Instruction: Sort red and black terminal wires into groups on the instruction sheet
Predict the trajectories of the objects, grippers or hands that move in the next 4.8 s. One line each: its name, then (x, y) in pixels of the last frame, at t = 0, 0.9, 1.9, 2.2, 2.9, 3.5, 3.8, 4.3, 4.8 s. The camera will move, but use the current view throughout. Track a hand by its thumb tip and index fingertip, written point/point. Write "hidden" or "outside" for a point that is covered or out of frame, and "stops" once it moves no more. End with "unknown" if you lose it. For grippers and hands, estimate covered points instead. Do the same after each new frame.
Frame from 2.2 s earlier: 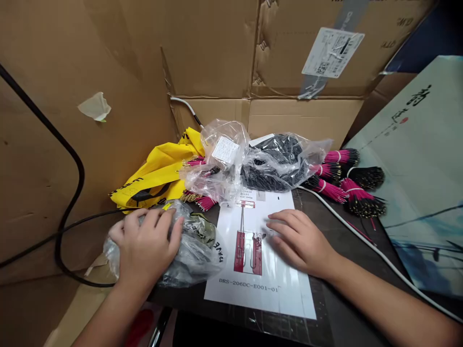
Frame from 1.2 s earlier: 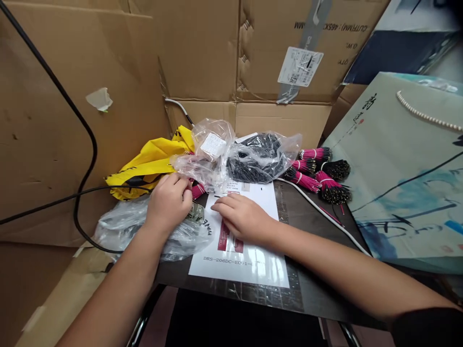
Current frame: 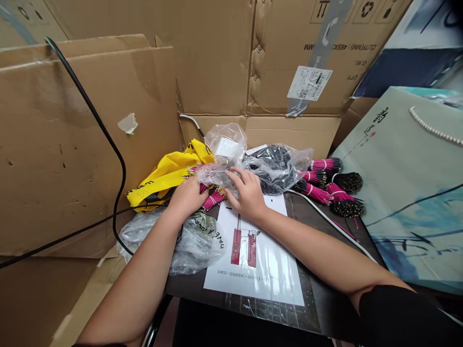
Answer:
red wire bundle with gold terminals: (202, 188) (188, 180) (211, 206) (223, 207) (263, 215) (252, 215) (257, 216) stops
left hand: (209, 188)/(208, 174) (188, 164)/(196, 167) (221, 211)/(222, 205) (236, 221)/(238, 212) (262, 223)/(274, 193) (201, 179)/(203, 182) (233, 198)/(237, 193) (242, 202)/(241, 193) (242, 203)/(242, 194)
right hand: (228, 188)/(226, 172) (216, 175)/(215, 174) (237, 178)/(224, 174) (271, 219)/(261, 205) (267, 223)/(263, 207) (258, 207)/(247, 205) (218, 156)/(209, 158) (206, 178)/(205, 164) (202, 182)/(201, 170)

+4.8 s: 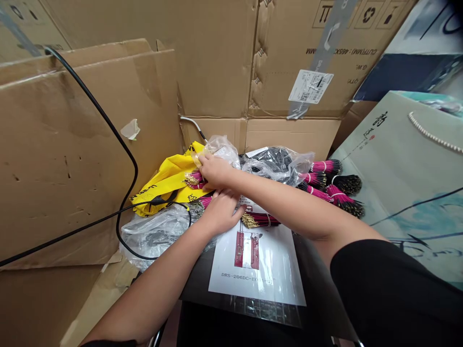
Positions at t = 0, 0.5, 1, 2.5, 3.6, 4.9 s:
red wire bundle with gold terminals: (198, 178) (202, 160) (204, 146) (310, 221) (322, 227) (322, 227)
clear plastic bag with white label: (222, 154) (227, 165) stops
left hand: (245, 206)/(244, 197) (248, 205)/(245, 199) (206, 179)/(206, 170) (221, 195)/(225, 184) (271, 178)/(275, 180) outside
right hand: (204, 185)/(203, 173) (194, 162)/(203, 164) (200, 145)/(202, 151) (306, 232)/(312, 209) (254, 226)/(258, 217) (306, 198)/(313, 192)

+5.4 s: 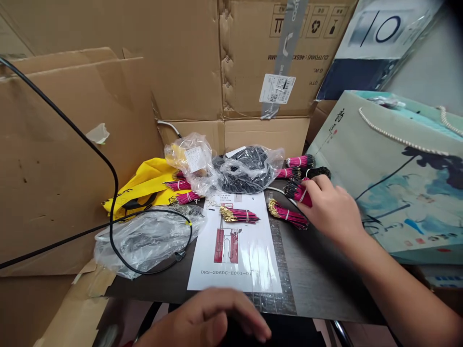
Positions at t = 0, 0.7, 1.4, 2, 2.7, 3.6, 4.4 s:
red wire bundle with black sleeves: (301, 194) (276, 225) (275, 221) (265, 215) (287, 223) (294, 240) (224, 246)
left hand: (235, 322)/(270, 328) (291, 242)/(260, 187) (283, 235)/(260, 186) (268, 225)/(254, 189) (258, 226)/(260, 188) (280, 238)/(278, 212) (232, 242)/(245, 238)
right hand: (301, 197)/(305, 188) (295, 232)/(279, 210) (283, 227)/(272, 204) (278, 223)/(290, 209) (285, 222)/(266, 231) (294, 212)/(275, 259) (256, 203)/(264, 213)

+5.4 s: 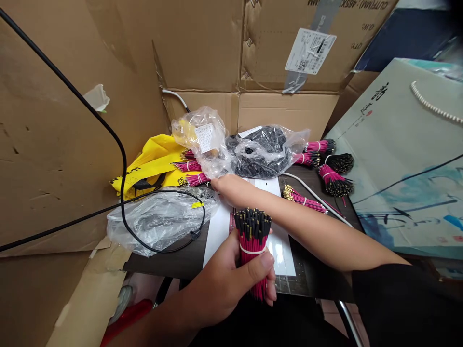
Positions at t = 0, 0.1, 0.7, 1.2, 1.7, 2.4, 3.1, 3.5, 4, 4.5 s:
red wire bundle with black sleeves: (254, 249) (254, 249) (258, 251) (263, 241) (265, 238) (265, 228) (265, 219) (267, 216) (274, 216) (277, 213)
left hand: (270, 253)/(269, 247) (263, 252)/(268, 251) (255, 244)/(271, 258) (271, 240)/(272, 251) (277, 241)/(275, 251) (280, 230)/(277, 236) (282, 226)/(279, 218) (281, 226)/(267, 192) (285, 228)/(278, 191) (284, 225)/(281, 190)
right hand: (222, 190)/(218, 192) (221, 190)/(217, 193) (246, 174)/(245, 177) (285, 216)/(289, 215) (287, 218)/(288, 221) (289, 228)/(284, 217) (289, 225)/(290, 209) (299, 233)/(303, 191) (296, 234)/(301, 197) (306, 229)/(307, 202)

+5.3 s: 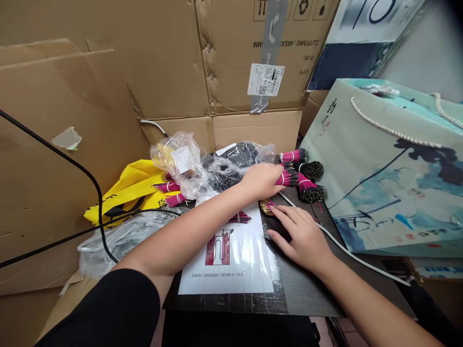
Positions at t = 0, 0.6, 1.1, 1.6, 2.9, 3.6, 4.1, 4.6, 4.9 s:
red wire bundle with gold terminals: (238, 218) (238, 218) (238, 218) (238, 218) (222, 207) (214, 207) stops
red wire bundle with gold terminals: (271, 207) (271, 207) (277, 211) (277, 213) (246, 222) (238, 223) (234, 221) (237, 224) (238, 224)
red wire bundle with black sleeves: (284, 177) (278, 181) stops
left hand: (282, 186)/(277, 174) (277, 186)/(275, 179) (242, 337)/outside unknown
right hand: (271, 230)/(270, 208) (277, 222)/(273, 206) (278, 220)/(283, 210) (275, 221)/(282, 210) (250, 223)/(243, 209) (251, 220)/(241, 216) (230, 240)/(229, 210) (239, 233)/(232, 214) (242, 231)/(241, 220)

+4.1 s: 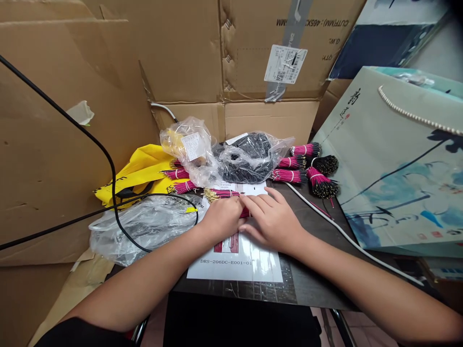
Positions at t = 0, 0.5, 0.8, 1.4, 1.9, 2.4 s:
left hand: (242, 215)/(242, 206) (245, 217)/(240, 210) (242, 218)/(238, 211) (243, 217)/(239, 211) (241, 220)/(238, 212) (240, 219)/(236, 215)
right hand: (241, 227)/(241, 198) (249, 221)/(243, 203) (253, 220)/(252, 210) (253, 220)/(249, 211) (254, 221)/(251, 208) (254, 224)/(251, 209)

